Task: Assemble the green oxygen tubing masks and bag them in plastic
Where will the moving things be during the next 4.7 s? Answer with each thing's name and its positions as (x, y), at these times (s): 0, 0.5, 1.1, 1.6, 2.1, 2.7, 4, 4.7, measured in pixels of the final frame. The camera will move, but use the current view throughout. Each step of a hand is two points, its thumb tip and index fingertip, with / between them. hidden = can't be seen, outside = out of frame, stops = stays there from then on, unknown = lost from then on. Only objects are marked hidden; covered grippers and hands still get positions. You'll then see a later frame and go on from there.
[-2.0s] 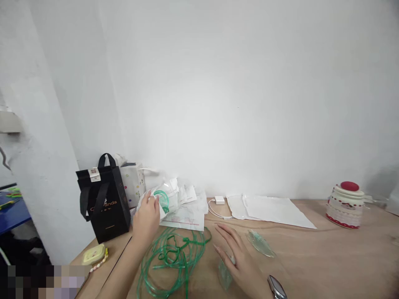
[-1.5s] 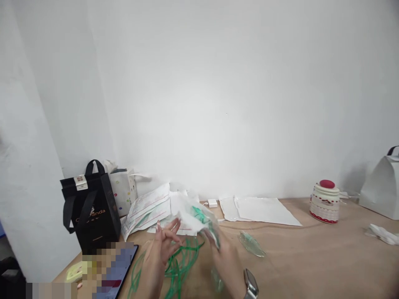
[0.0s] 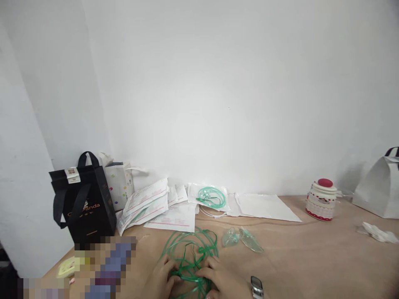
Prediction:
clear green oxygen mask: (251, 241) (251, 241) (251, 241) (251, 241) (249, 231) (200, 213) (201, 216) (221, 243)
green elastic strap: (193, 264) (201, 243) (194, 201) (217, 218) (264, 259) stops
green elastic strap: (216, 252) (216, 252) (216, 252) (216, 252) (216, 252) (216, 252) (225, 253) (239, 267)
coiled green oxygen tubing: (188, 262) (206, 252) stops
left hand: (176, 278)/(181, 274) (188, 225)/(188, 241) (134, 202)/(134, 214) (143, 221)/(133, 227) (170, 229)/(168, 228) (204, 214)/(200, 201) (191, 202)/(202, 200) (232, 260)/(234, 236)
right hand: outside/(194, 276) (207, 251)/(199, 213) (243, 202)/(236, 208) (269, 210)/(266, 214) (246, 219)/(247, 221) (215, 216)/(210, 211) (216, 230)/(218, 230) (219, 218)/(217, 222)

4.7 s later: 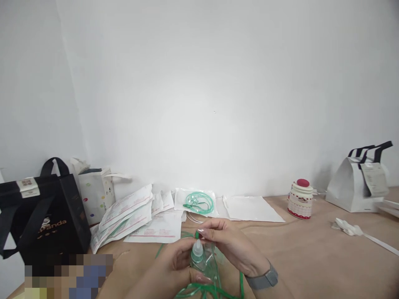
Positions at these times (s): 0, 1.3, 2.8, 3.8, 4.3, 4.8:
clear green oxygen mask: (201, 259) (172, 223) (192, 245) (188, 235) (195, 252) (192, 234)
green elastic strap: (218, 289) (224, 255) (202, 275) (192, 245) (202, 264) (205, 260)
left hand: (212, 279)/(215, 249) (173, 216)/(176, 208) (189, 237)/(197, 225) (183, 233)/(187, 233) (184, 239)/(191, 240) (197, 237)/(190, 209)
right hand: (200, 228)/(199, 232) (215, 206)/(214, 207) (198, 220)/(210, 222) (194, 246)/(199, 238) (198, 220)/(204, 222) (207, 217)/(205, 213)

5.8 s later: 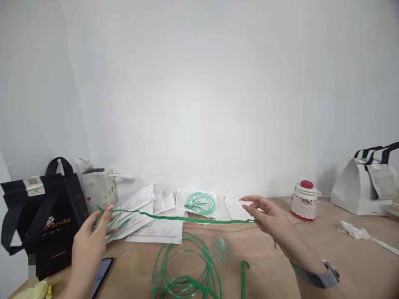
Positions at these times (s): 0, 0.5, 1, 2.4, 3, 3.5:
clear green oxygen mask: (116, 223) (129, 234) (146, 249) (146, 249) hidden hidden
clear green oxygen mask: (220, 248) (218, 245) (217, 243) (152, 216) (175, 245) (154, 224)
green elastic strap: (181, 218) (178, 265) stops
coiled green oxygen tubing: (186, 269) (186, 269) (186, 269) (183, 269) (186, 282) (186, 282)
left hand: (114, 208)/(110, 209) (159, 228)/(151, 222) (185, 229)/(182, 215) (149, 210)/(155, 217) (171, 229)/(186, 230) (157, 213)/(169, 211)
right hand: (243, 202)/(241, 201) (199, 240)/(199, 228) (217, 238)/(219, 236) outside/(189, 294) (195, 235)/(193, 240) (183, 243)/(178, 235)

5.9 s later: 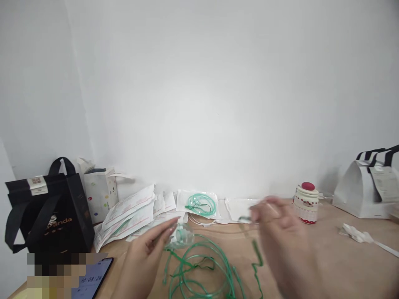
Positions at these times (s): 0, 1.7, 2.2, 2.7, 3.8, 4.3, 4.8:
clear green oxygen mask: (180, 235) (201, 259) (204, 260) (206, 269) (204, 259) (199, 251) (205, 263)
green elastic strap: (256, 253) (217, 250) (226, 277) (231, 283) (225, 288) (215, 265) (200, 245)
left hand: (173, 228)/(178, 220) (189, 254)/(202, 241) unknown
right hand: (263, 209)/(268, 205) (204, 228)/(215, 240) (201, 230)/(212, 233) (199, 239)/(214, 238) (201, 225)/(204, 236) (203, 223)/(202, 228) (202, 226)/(198, 217)

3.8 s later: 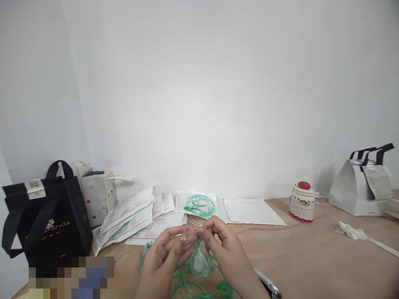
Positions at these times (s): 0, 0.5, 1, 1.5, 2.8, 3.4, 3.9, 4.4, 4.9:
clear green oxygen mask: (202, 259) (197, 251) (203, 263) (212, 270) (195, 245) (189, 227) (182, 227) (197, 247) (193, 249)
green elastic strap: (223, 287) (213, 265) (198, 245) (206, 253) (199, 265) (194, 252) (182, 245) (195, 273) (195, 273)
coiled green oxygen tubing: (193, 287) (193, 287) (193, 287) (193, 287) (193, 287) (193, 287) (193, 287) (203, 285) outside
left hand: (188, 235)/(190, 231) (196, 241)/(189, 244) (201, 245)/(192, 254) (207, 251)/(201, 260) (181, 233)/(180, 248) (166, 220)/(178, 214) (174, 224)/(176, 217) (185, 284)/(187, 262) (188, 287)/(188, 265)
right hand: (199, 226)/(202, 237) (200, 224)/(200, 229) (200, 226)/(196, 218) (201, 234)/(203, 211) (199, 229)/(197, 238) (205, 236)/(193, 238) (199, 222)/(195, 221) outside/(198, 267) (199, 256)/(196, 240)

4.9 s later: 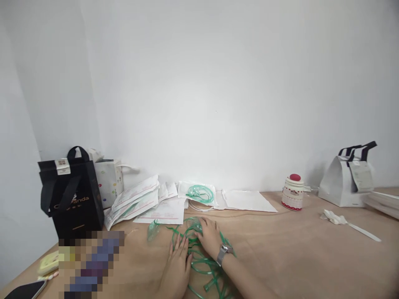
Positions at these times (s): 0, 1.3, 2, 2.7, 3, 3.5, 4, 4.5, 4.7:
clear green oxygen mask: (195, 226) (210, 292) (172, 244) (174, 247) (190, 259) (209, 274) (230, 293) (212, 276) (205, 278)
green elastic strap: (197, 249) (214, 262) (227, 231) (227, 238) (236, 257) (223, 264) (230, 270) (230, 252) (232, 254)
left hand: (191, 253)/(190, 238) (214, 281)/(220, 264) (171, 235)/(174, 232) (173, 234)/(176, 237) (188, 248)/(191, 246) (201, 266)/(210, 256) outside/(228, 280) (205, 275)/(209, 266) (204, 267)/(208, 268)
right hand: (200, 231)/(198, 219) (216, 248)/(214, 249) (254, 220)/(256, 218) (267, 223)/(267, 223) (246, 222)/(244, 220) (218, 244)/(218, 251) (222, 238)/(220, 242) (211, 253)/(210, 263) (209, 255)/(209, 263)

